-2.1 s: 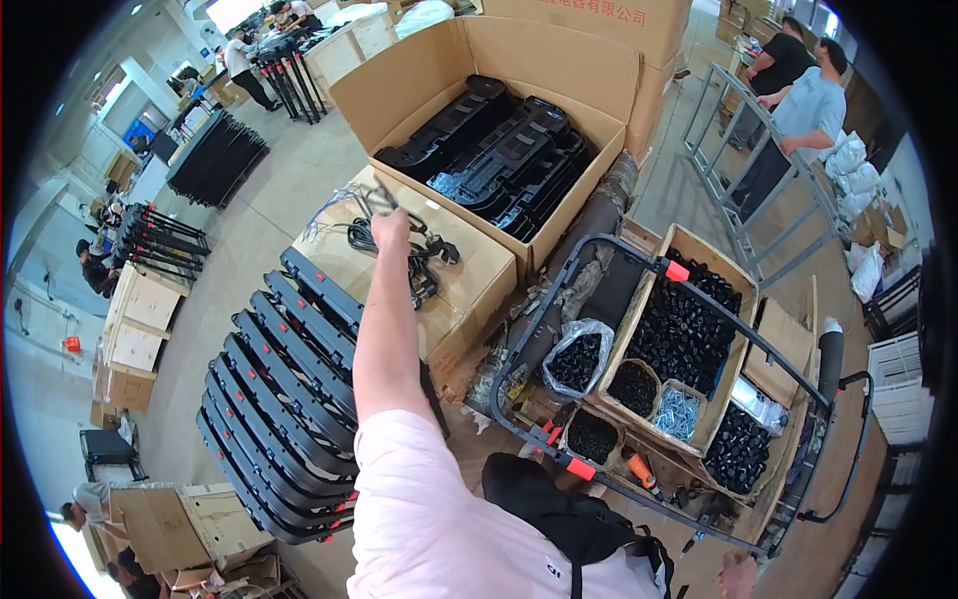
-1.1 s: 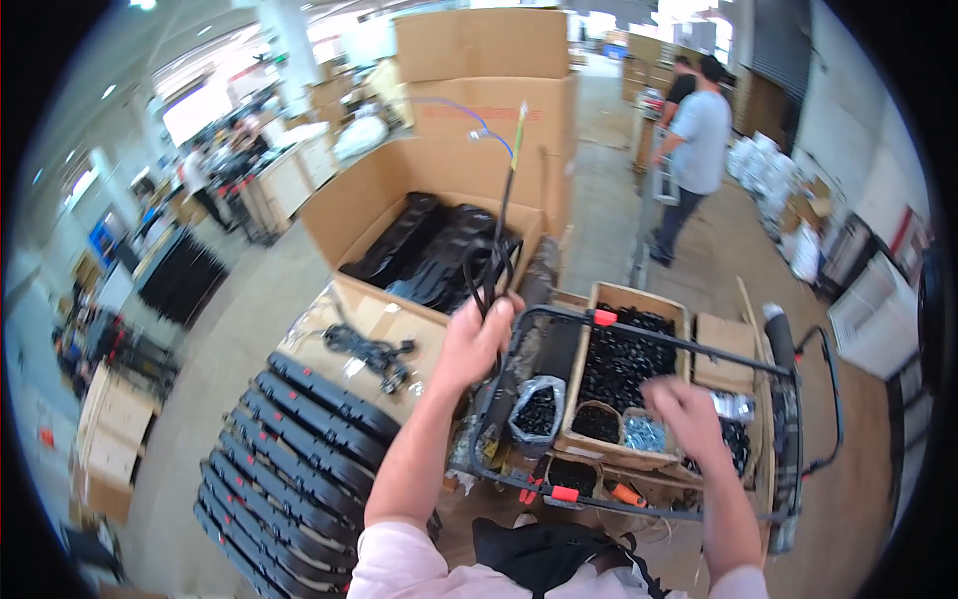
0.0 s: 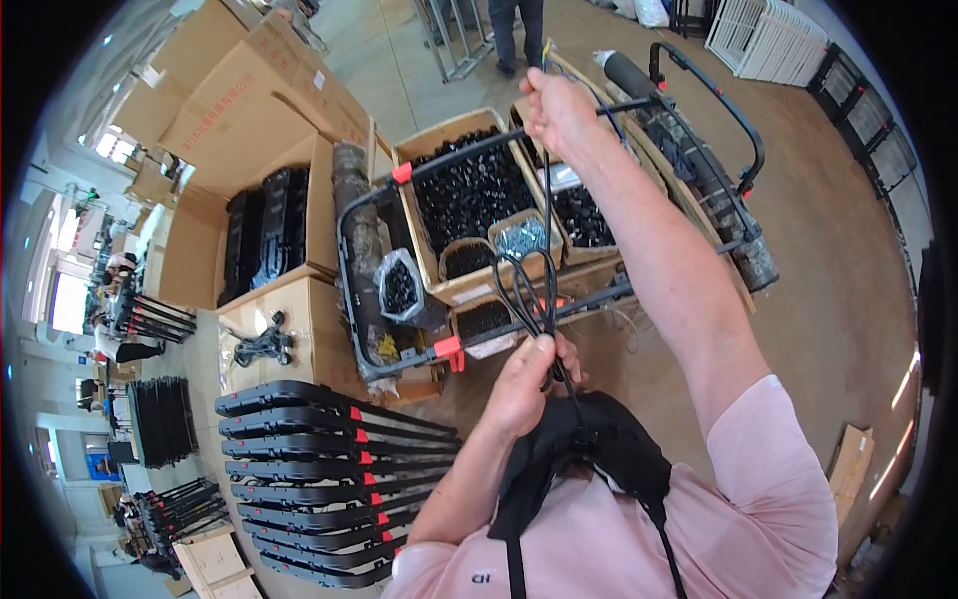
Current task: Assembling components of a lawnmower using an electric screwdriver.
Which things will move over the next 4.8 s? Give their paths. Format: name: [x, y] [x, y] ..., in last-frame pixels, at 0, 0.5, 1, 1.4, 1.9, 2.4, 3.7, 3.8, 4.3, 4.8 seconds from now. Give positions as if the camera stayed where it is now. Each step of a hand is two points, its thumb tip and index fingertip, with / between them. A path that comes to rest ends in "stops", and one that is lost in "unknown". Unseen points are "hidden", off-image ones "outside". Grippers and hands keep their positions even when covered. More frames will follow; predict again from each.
black power cord with colored wire ends: [539, 307] [631, 354] [623, 382] [553, 410] [457, 406] [447, 402] [435, 401] [435, 401] [430, 400] [441, 406]
left hand: [548, 342]/[563, 362] [470, 305]/[408, 246] [510, 339]/[525, 324] [462, 368]/[486, 358] [418, 391]/[432, 389] [424, 382]/[434, 375] [419, 383]/[426, 385] [419, 383]/[425, 386] [413, 387]/[425, 387] [448, 430]/[458, 426]
right hand: [526, 81]/[519, 95] [591, 286]/[592, 341] [616, 339]/[614, 387] [561, 402]/[567, 427] [455, 391]/[464, 409] [447, 388]/[451, 402] [437, 389]/[438, 403] [438, 389]/[438, 403] [430, 387]/[431, 402] [434, 375]/[429, 389]

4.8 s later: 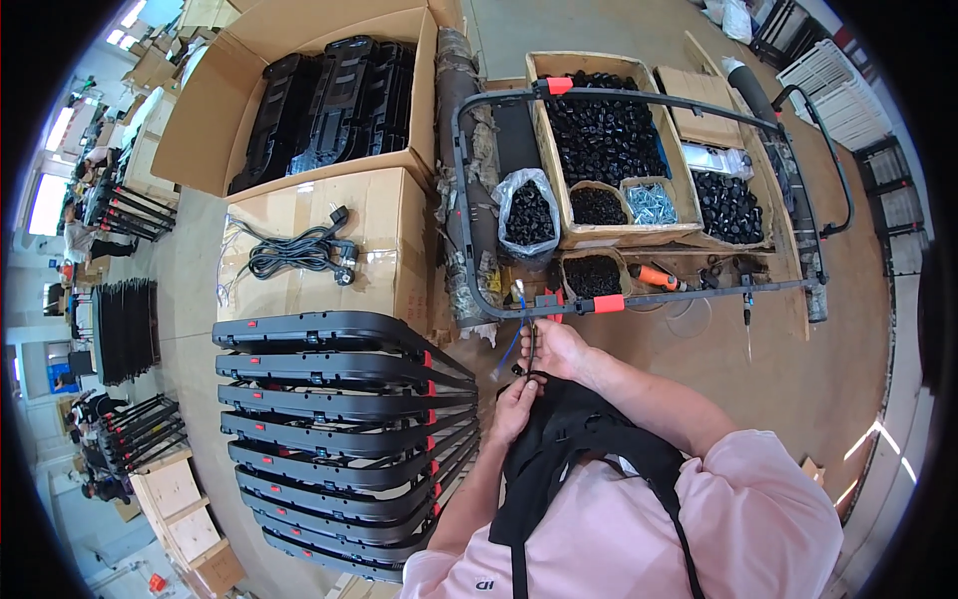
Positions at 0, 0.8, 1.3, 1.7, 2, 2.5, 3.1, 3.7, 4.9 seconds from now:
black power cord with colored wire ends: [531, 356] [518, 338] [525, 337] [519, 310] [520, 302] [521, 308] [510, 298] [513, 290] [515, 285]
left hand: [532, 384]/[540, 380] [523, 377]/[528, 370] [527, 356]/[531, 360] [527, 341]/[537, 343] [534, 336]/[539, 338] [490, 364]/[517, 357] [527, 323]/[538, 325] stops
right hand: [534, 320]/[528, 335] [514, 258]/[514, 271] [501, 237]/[502, 255] [504, 208]/[504, 221] [500, 267]/[518, 274] [497, 245]/[503, 260] [484, 253]/[493, 265] [536, 201]/[537, 194] [539, 195]/[534, 196]

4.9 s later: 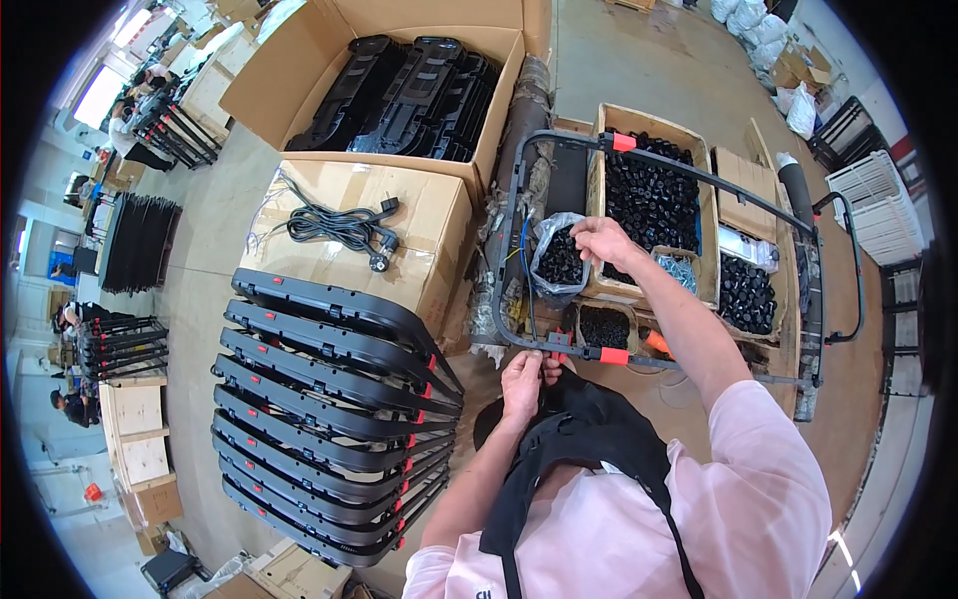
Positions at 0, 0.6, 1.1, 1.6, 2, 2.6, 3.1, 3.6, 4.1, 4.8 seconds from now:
black power cord with colored wire ends: [533, 317] [535, 325] [539, 330] [543, 320] [538, 338] [529, 342] [541, 343] [533, 340] stops
small black cord clip: [575, 232] [568, 382] [536, 356] [513, 358] [524, 361] [516, 366] [519, 367] hidden hidden hidden
red-handled pliers: [563, 338] [563, 338] [563, 338] [563, 338] [563, 338] hidden hidden [562, 340] [546, 366] [540, 388]
left hand: [536, 351]/[546, 356] [533, 353]/[540, 359] [533, 351]/[538, 360] [524, 366]/[526, 368] [521, 367]/[528, 368] [520, 372]/[528, 373] [518, 373]/[527, 376] [514, 381]/[520, 386] [517, 369]/[526, 376] [521, 360]/[528, 369]
right hand: [577, 241]/[572, 240] [574, 377]/[569, 380] [542, 353]/[535, 360] [531, 365]/[524, 357] [534, 365]/[531, 354] [525, 371]/[519, 366] [523, 369]/[524, 363] [541, 352]/[557, 333] [541, 372]/[545, 385] [547, 417]/[556, 376]

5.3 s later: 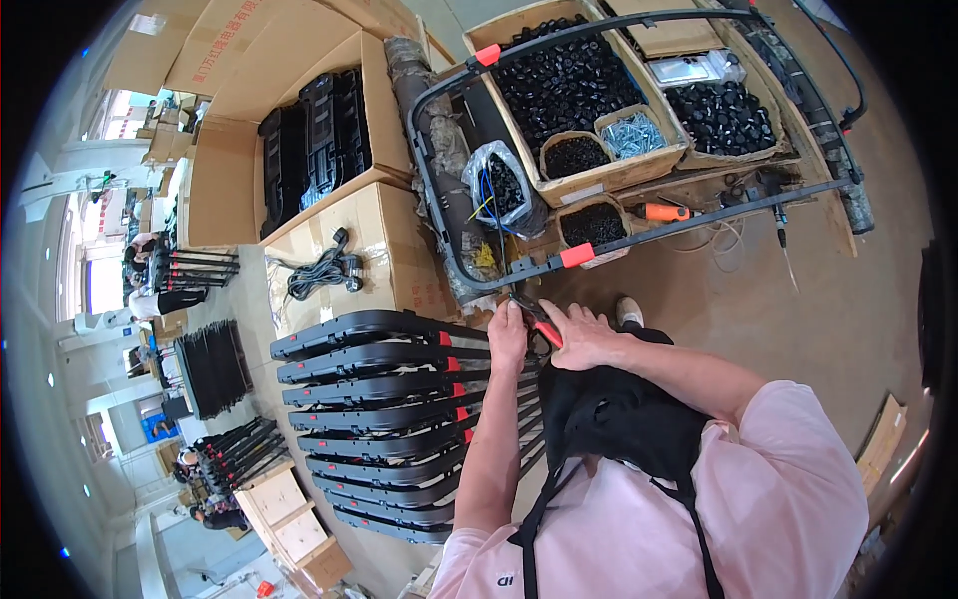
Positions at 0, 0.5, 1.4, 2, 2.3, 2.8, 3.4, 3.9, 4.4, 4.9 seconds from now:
black power cord with colored wire ends: [506, 270] [501, 257] [513, 266] [533, 276] [530, 277] [523, 288] [509, 254] [503, 247] [498, 222] [498, 222]
red-handled pliers: [542, 325] [535, 326] [532, 308] [547, 311] [551, 300] [564, 275] [554, 267] stops
left hand: [513, 302]/[526, 309] [494, 259]/[489, 261] [518, 239]/[510, 246] [516, 234]/[509, 241] [515, 238]/[508, 246] [505, 243]/[500, 255] [508, 247]/[501, 262] [509, 247]/[501, 262] [319, 196]/[315, 197] [288, 212]/[281, 212]
right hand: [564, 355]/[550, 301] [550, 355]/[546, 299] [536, 342]/[535, 297] [541, 344]/[544, 286] [566, 332]/[567, 308] [556, 291]/[574, 284] [515, 299]/[517, 308] [513, 301]/[519, 306] [579, 307]/[572, 304] [567, 251]/[564, 249]

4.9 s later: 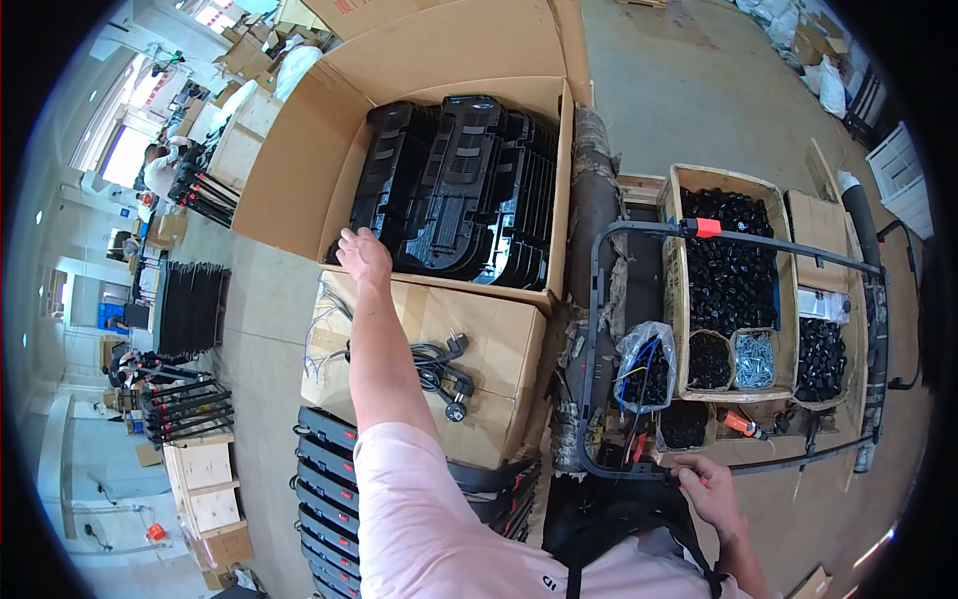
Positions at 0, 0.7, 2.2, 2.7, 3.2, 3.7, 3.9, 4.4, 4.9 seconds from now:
black vented plastic cover: [386, 180] [580, 295] [618, 348] stops
handful of black screws: hidden hidden [682, 423] [671, 420] [684, 424] [719, 438] [719, 448] [692, 482] [668, 502]
orange powered screwdriver: [741, 424] [741, 424] [741, 424] [741, 424] [751, 420] [770, 493] [783, 519] [814, 520] [804, 522]
left hand: [375, 241]/[365, 235] [527, 417]/[509, 387] [680, 430]/[694, 412] [671, 424]/[671, 417] [699, 419]/[695, 425] [732, 413]/[729, 431] [735, 429]/[743, 425] [697, 460]/[703, 471] [674, 474]/[686, 465]
right hand: [685, 472]/[679, 463] [646, 359]/[628, 342] [754, 511]/[743, 511] [710, 429]/[702, 432] [732, 412]/[729, 415] [740, 486]/[739, 475] [761, 509]/[775, 490] [775, 506]/[797, 473] [765, 505]/[787, 465]

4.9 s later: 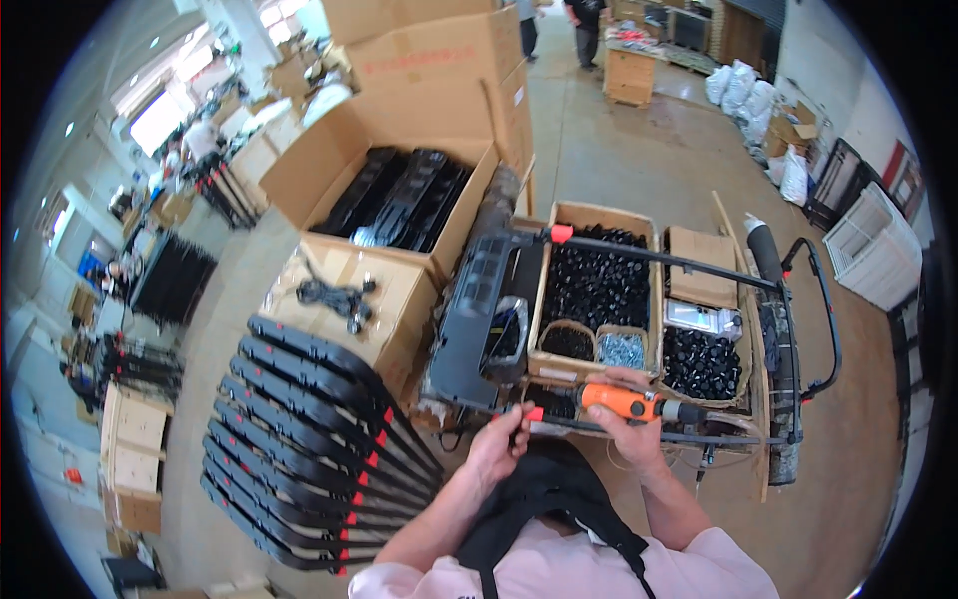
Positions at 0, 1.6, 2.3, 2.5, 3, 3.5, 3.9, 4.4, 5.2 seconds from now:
handful of black screws: [513, 440] [452, 333] [456, 343] [458, 346] [461, 353] [477, 372] [484, 376] [512, 413] [511, 432]
orange powered screwdriver: [623, 403] [466, 255] [464, 256] [456, 259] [451, 264] [455, 262] [507, 294] [572, 346] [565, 395]
left hand: [516, 408]/[531, 407] [462, 325]/[469, 320] [463, 322]/[459, 313] [464, 323]/[459, 315] [457, 338]/[468, 338] [476, 349]/[488, 351] [483, 354]/[496, 357] [502, 388]/[519, 393] [496, 407]/[519, 407]
right hand: [592, 414]/[609, 374] [463, 275]/[472, 251] [462, 278]/[470, 255] [455, 280]/[462, 259] [452, 287]/[454, 271] [455, 283]/[460, 259] [502, 314]/[512, 285] [562, 360]/[569, 328] [553, 409]/[558, 373]

